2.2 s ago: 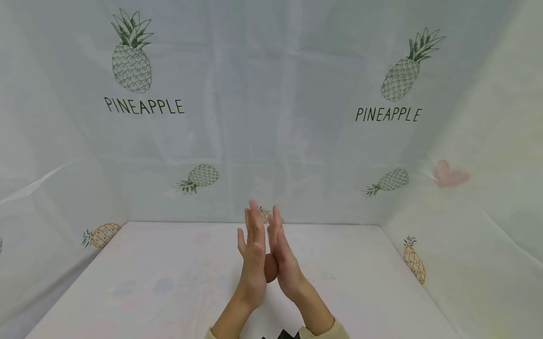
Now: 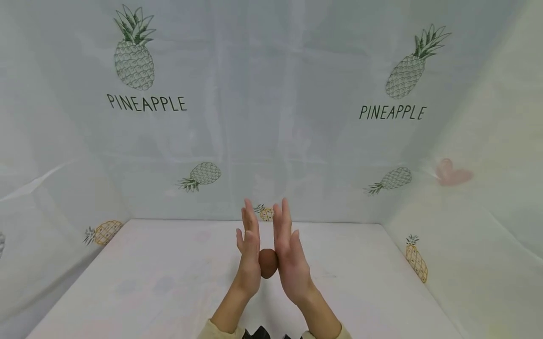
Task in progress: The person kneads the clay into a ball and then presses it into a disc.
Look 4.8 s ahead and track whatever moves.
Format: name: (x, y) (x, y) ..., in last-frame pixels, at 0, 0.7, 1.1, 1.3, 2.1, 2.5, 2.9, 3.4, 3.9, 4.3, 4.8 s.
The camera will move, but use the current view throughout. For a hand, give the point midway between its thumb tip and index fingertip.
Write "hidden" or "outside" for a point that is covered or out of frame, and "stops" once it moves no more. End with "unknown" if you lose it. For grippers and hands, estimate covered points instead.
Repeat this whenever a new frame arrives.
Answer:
brown clay ball: (268, 263) (267, 262) (274, 261) (285, 262) (277, 261) (283, 263) (255, 263) (287, 264) (262, 263) (285, 262) (270, 263)
left hand: (249, 218) (245, 218) (254, 221) (265, 229) (257, 222) (270, 231) (233, 214) (270, 232) (239, 217) (270, 229) (254, 221)
right hand: (293, 215) (284, 216) (298, 213) (307, 209) (301, 212) (297, 211) (272, 220) (308, 208) (277, 219) (308, 209) (276, 218)

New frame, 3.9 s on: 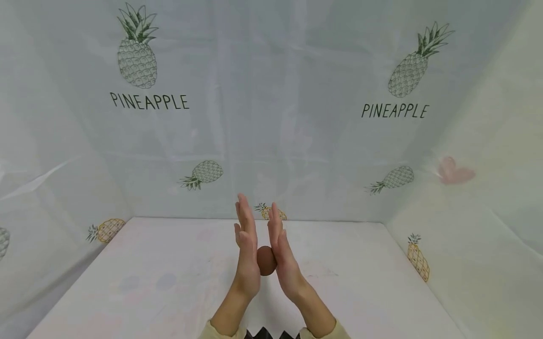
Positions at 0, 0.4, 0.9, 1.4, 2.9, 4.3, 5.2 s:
brown clay ball: (266, 261) (289, 259) (273, 261) (275, 255) (285, 256) (269, 258) (296, 256)
left hand: (242, 215) (274, 227) (257, 219) (257, 217) (269, 224) (250, 216) (284, 232)
right hand: (281, 217) (311, 207) (279, 216) (300, 210) (300, 209) (277, 218) (311, 205)

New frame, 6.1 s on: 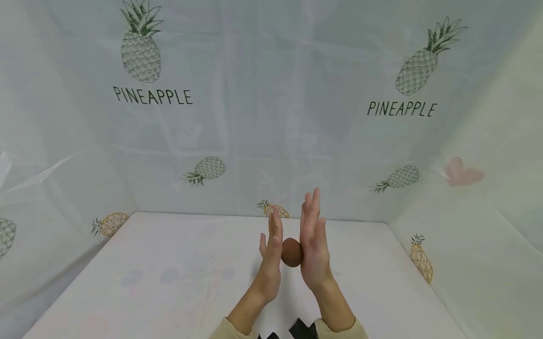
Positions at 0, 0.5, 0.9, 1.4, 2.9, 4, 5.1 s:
brown clay ball: (292, 252) (282, 252) (272, 252) (292, 254) (270, 249) (285, 249) (295, 249)
left hand: (275, 223) (266, 219) (252, 213) (278, 225) (251, 212) (267, 218) (277, 222)
right hand: (322, 204) (298, 209) (298, 211) (304, 205) (294, 210) (313, 204) (319, 202)

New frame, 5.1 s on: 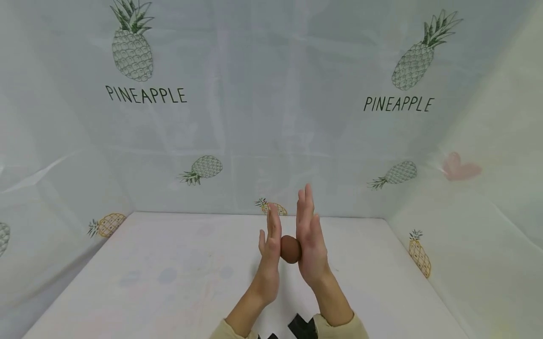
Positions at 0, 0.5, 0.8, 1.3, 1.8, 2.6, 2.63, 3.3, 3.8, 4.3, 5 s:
brown clay ball: (290, 249) (260, 250) (280, 250) (268, 251) (292, 251) (286, 249) (288, 249) (267, 251) (296, 254) (266, 253) (297, 254)
left hand: (272, 221) (237, 208) (260, 217) (248, 211) (271, 222) (266, 221) (267, 221) (245, 212) (279, 227) (240, 211) (278, 229)
right hand: (314, 200) (280, 213) (305, 204) (282, 211) (312, 201) (312, 202) (312, 201) (288, 210) (316, 200) (283, 212) (322, 200)

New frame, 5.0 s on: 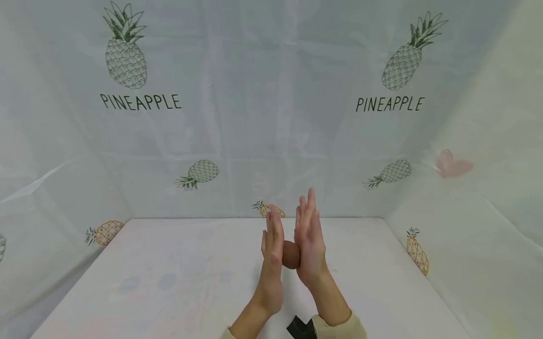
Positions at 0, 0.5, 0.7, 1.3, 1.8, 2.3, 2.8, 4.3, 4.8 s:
brown clay ball: (290, 254) (264, 256) (264, 254) (294, 256) (269, 257) (275, 254) (276, 258) (282, 257) (267, 258)
left hand: (271, 231) (239, 214) (239, 214) (278, 230) (247, 216) (258, 220) (259, 223) (266, 226) (246, 215)
right hand: (315, 201) (283, 213) (288, 210) (317, 199) (284, 210) (305, 203) (292, 207) (292, 207) (286, 210)

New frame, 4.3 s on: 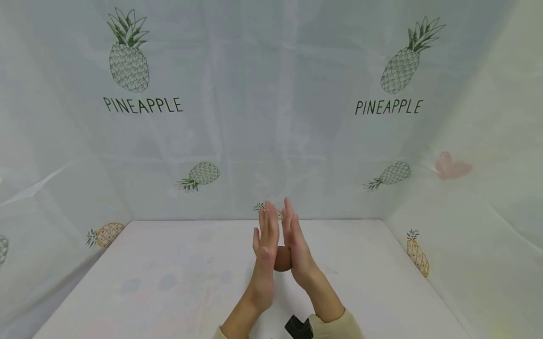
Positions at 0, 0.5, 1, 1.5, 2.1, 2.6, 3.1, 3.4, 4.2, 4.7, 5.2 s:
brown clay ball: (283, 258) (268, 259) (288, 258) (265, 257) (276, 260) (281, 255) (276, 255) (277, 254) (320, 256) hidden hidden
left hand: (267, 227) (247, 216) (271, 228) (246, 217) (259, 224) (259, 225) (252, 223) (252, 219) (256, 229) (266, 251) (269, 264)
right hand: (292, 208) (287, 211) (310, 203) (289, 210) (289, 210) (298, 206) (287, 207) (289, 205) (306, 217) (301, 240) (300, 254)

